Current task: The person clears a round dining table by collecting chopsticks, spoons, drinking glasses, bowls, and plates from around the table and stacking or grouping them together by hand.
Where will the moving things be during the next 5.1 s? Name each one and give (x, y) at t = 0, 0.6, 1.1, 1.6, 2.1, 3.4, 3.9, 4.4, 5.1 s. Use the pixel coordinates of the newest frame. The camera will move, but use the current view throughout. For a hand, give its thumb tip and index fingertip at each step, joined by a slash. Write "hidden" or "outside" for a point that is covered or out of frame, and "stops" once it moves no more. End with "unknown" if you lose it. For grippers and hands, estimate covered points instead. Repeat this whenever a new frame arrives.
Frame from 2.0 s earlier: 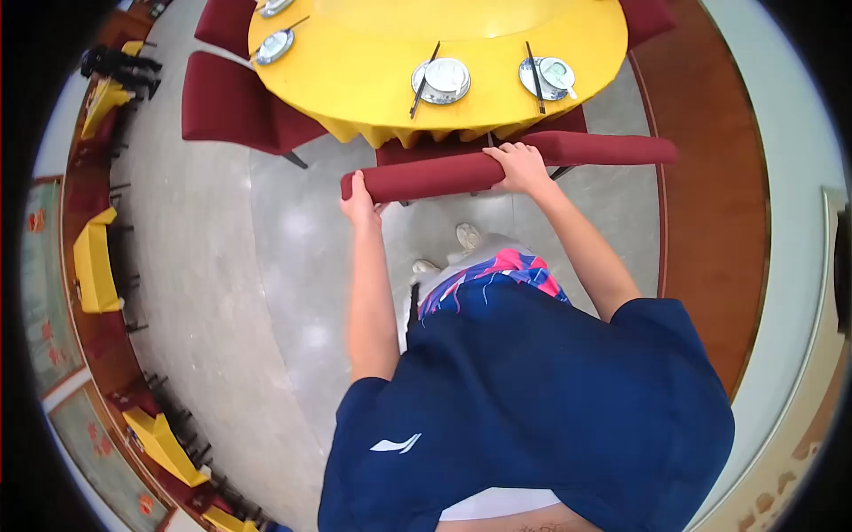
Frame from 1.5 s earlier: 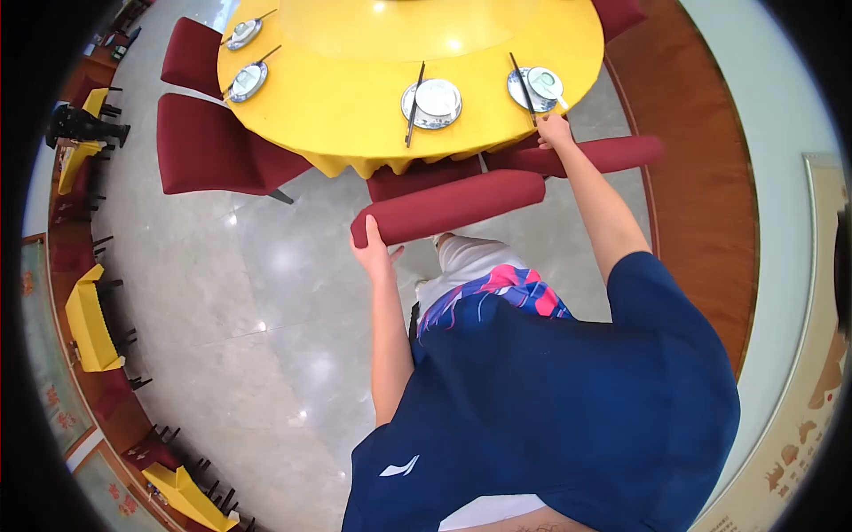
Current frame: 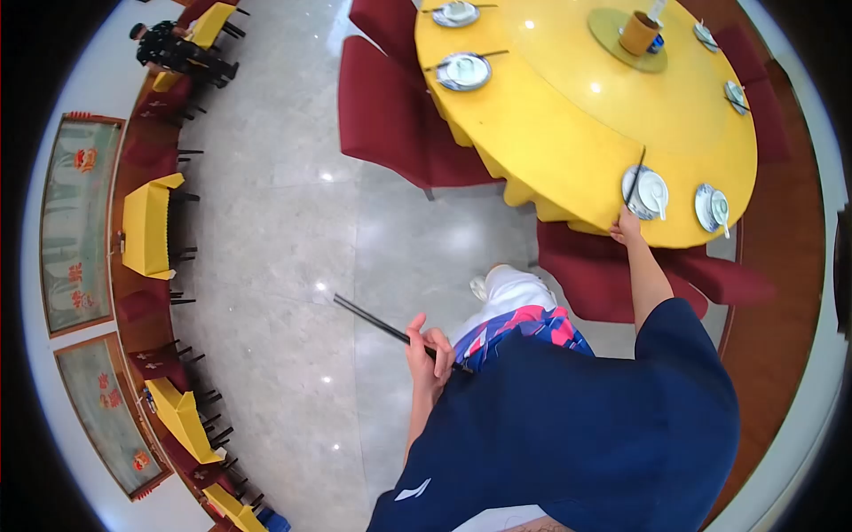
black chopsticks: (397, 332) (297, 212) (266, 167) (247, 130) (211, 143) (196, 98) (204, 63) (234, 32) outside
black chopsticks: (635, 180) (615, 174) (601, 175) (262, 152) hidden hidden hidden hidden hidden
left hand: (406, 331)/(423, 312) (307, 224)/(324, 209) (274, 177)/(291, 170) (256, 133)/(281, 128) (231, 135)/(226, 152) (213, 92)/(207, 100) (221, 60)/(219, 62) (251, 35)/(235, 45) outside/(285, 1)
right hand: (622, 202)/(617, 210) (592, 182)/(594, 201) (564, 195)/(571, 201) (268, 170)/(275, 170) (229, 183)/(238, 183) (217, 95)/(221, 89) (236, 67)/(242, 68) (331, 27)/(335, 34) (442, 73)/(439, 79)

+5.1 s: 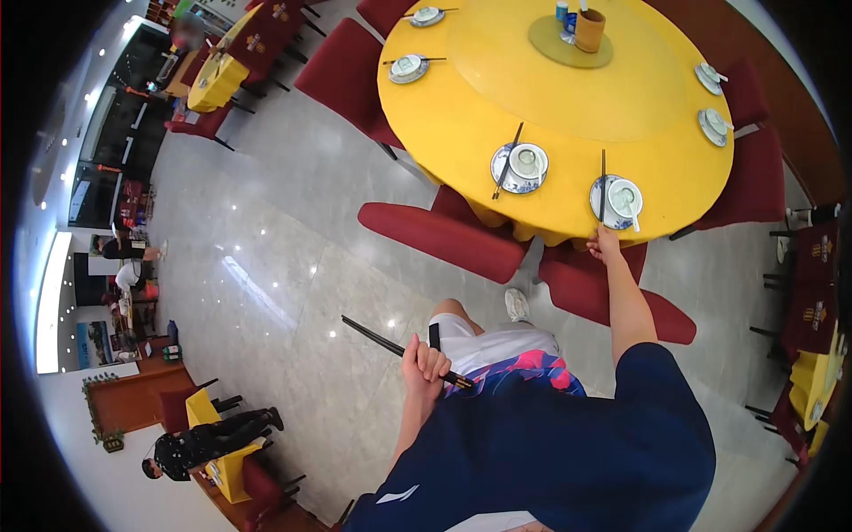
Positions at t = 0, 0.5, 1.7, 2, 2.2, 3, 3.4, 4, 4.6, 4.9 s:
black chopsticks: (406, 352) (401, 299) (286, 231) (279, 200) (279, 172) (255, 112) (250, 81) (298, 15) outside outside
black chopsticks: (603, 186) (439, 312) hidden hidden hidden hidden hidden hidden hidden hidden
black chopsticks: (507, 160) (507, 160) (509, 155) (506, 149) (413, 108) hidden hidden hidden hidden hidden
black chopsticks: (414, 60) (414, 60) (414, 60) (414, 60) (414, 60) (414, 60) (414, 58) (302, 11) hidden hidden
left hand: (411, 334)/(418, 367) (394, 286)/(425, 275) (299, 224)/(293, 239) (288, 191)/(282, 206) (289, 165)/(285, 176) (261, 106)/(255, 115) (255, 77)/(249, 84) (300, 11)/(304, 14) outside outside
right hand: (599, 222)/(594, 229) (465, 312)/(464, 314) (492, 183)/(491, 199) (489, 174)/(484, 184) (403, 139)/(397, 147) (345, 75)/(344, 86) (404, 59)/(402, 64) (297, 25)/(293, 30) (388, 2)/(391, 11) (422, 25)/(418, 32)

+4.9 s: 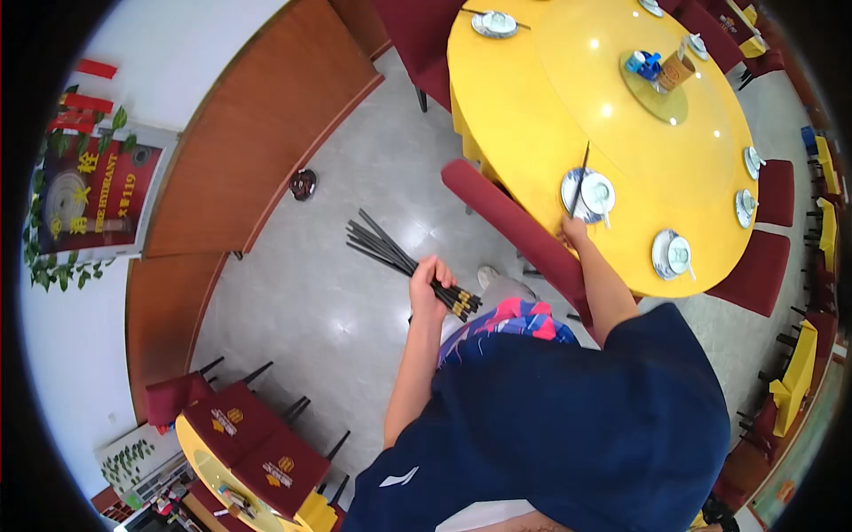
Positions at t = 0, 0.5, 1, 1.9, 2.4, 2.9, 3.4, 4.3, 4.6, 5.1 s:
black chopsticks: (414, 267) (330, 128) (326, 74) outside outside outside outside outside outside outside
black chopsticks: (495, 19) (495, 19) (495, 19) (495, 18) outside hidden hidden hidden hidden hidden
left hand: (432, 254)/(430, 274) (337, 116)/(344, 135) (333, 67)/(333, 78) outside outside outside outside outside outside outside
right hand: (560, 213)/(561, 225) (401, 145)/(403, 163) (347, 72)/(359, 94) (485, 10)/(479, 17) outside outside outside outside outside outside

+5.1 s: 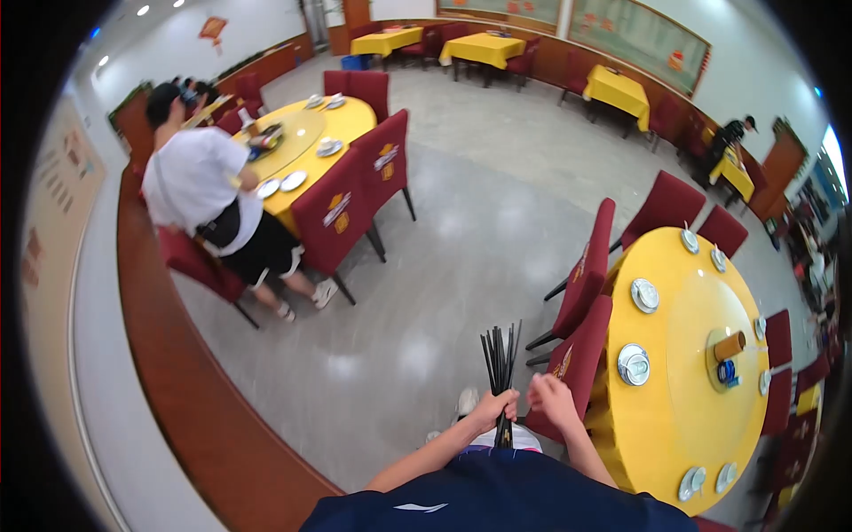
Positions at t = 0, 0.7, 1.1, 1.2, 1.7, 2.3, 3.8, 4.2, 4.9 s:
black chopsticks: (503, 386) (547, 206) (567, 163) (579, 146) (631, 163) (670, 173) (696, 234) (682, 234) (681, 239)
left hand: (518, 391)/(511, 401) (547, 229)/(539, 239) (569, 181)/(559, 185) (581, 167)/(571, 169) (617, 183)/(612, 183) (657, 192)/(659, 192) (680, 246)/(680, 246) (668, 231)/(668, 232) (671, 227)/(669, 226)
right hand: (535, 378)/(531, 387) (555, 176)/(549, 182) (583, 148)/(579, 155) (598, 135)/(593, 140) (646, 157)/(637, 157) (681, 167)/(675, 167) (704, 223)/(699, 224) (698, 257)/(695, 252) (686, 252)/(682, 250)

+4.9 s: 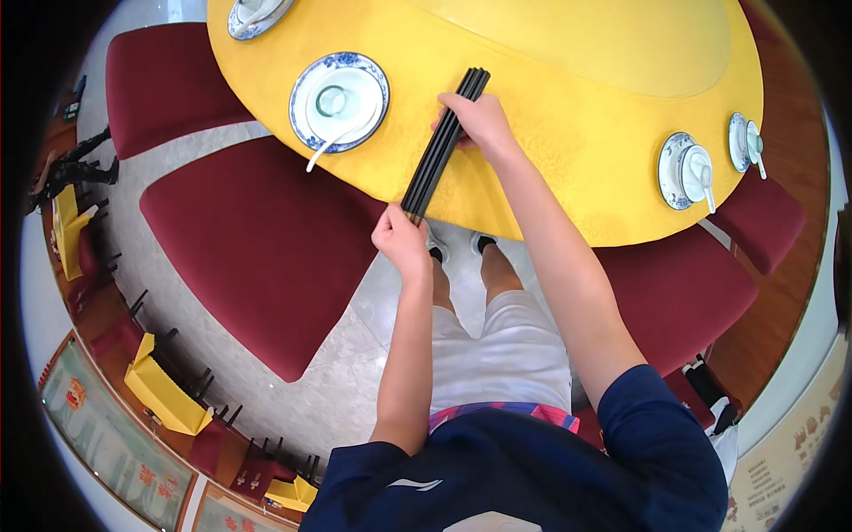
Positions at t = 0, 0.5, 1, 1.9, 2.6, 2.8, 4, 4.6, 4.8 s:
black chopsticks: (443, 144) (440, 120) (454, 121) stops
white ceramic spoon: (335, 137) (335, 137) (335, 137) (335, 137) (335, 137) (335, 137) (358, 138) (545, 305) (596, 351)
white ceramic spoon: (707, 185) (707, 185) (707, 185) (707, 185) (707, 185) (707, 185) (707, 185) (724, 194) (754, 219)
left hand: (396, 200)/(413, 209) (392, 171)/(402, 171) (410, 170)/(410, 161) (419, 147)/(419, 129) (313, 233)/(304, 219) (272, 184)/(256, 175) (361, 147)/(353, 155) (528, 344)/(533, 311) (583, 390)/(596, 352)
right hand: (444, 93)/(444, 112) (447, 74)/(470, 110) (465, 78)/(483, 120) (452, 127)/(462, 152) (556, 275)/(546, 290) (566, 325)/(551, 335) (707, 242)/(712, 239) (725, 220)/(718, 222) (743, 248)/(730, 244)

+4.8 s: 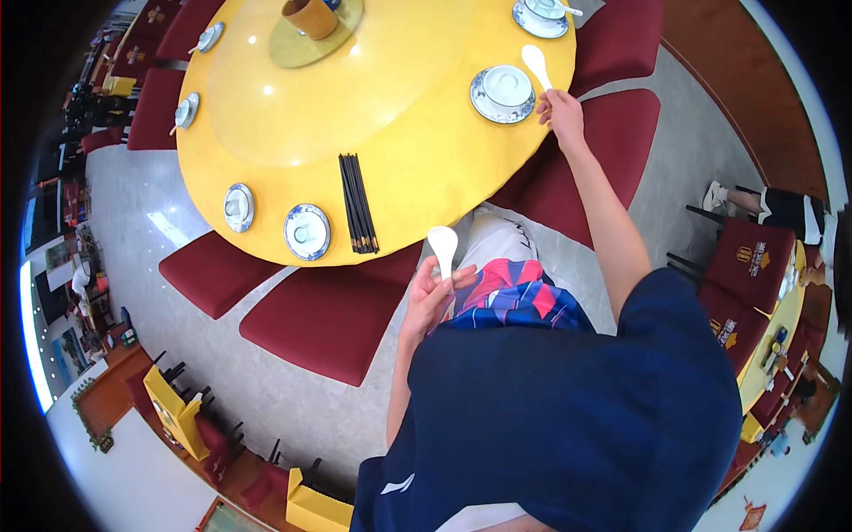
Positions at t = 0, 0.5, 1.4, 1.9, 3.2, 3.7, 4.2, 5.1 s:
white ceramic spoon: (443, 253) (385, 270) (309, 358) (299, 376) (242, 396) (198, 361) (161, 297) (125, 202)
white ceramic spoon: (537, 66) (415, 230) (316, 319) (301, 372) (239, 399) (199, 361) (161, 297) (126, 202)
white ceramic spoon: (240, 209) (240, 209) (240, 209) (240, 209) (240, 209) (243, 209) (152, 267) (120, 202)
left hand: (448, 277)/(447, 253) (403, 325)/(367, 260) (282, 359)/(284, 341) (283, 375)/(270, 364) (222, 386)/(226, 389) (183, 345)/(184, 349) (148, 280)/(151, 282) (118, 186)/(122, 187)
right hand: (548, 92)/(542, 101) (449, 282)/(450, 310) (346, 346)/(351, 350) (325, 383)/(330, 379) (243, 411)/(249, 405) (238, 221)/(246, 229) (155, 281)/(159, 290) (115, 209)/(119, 216)

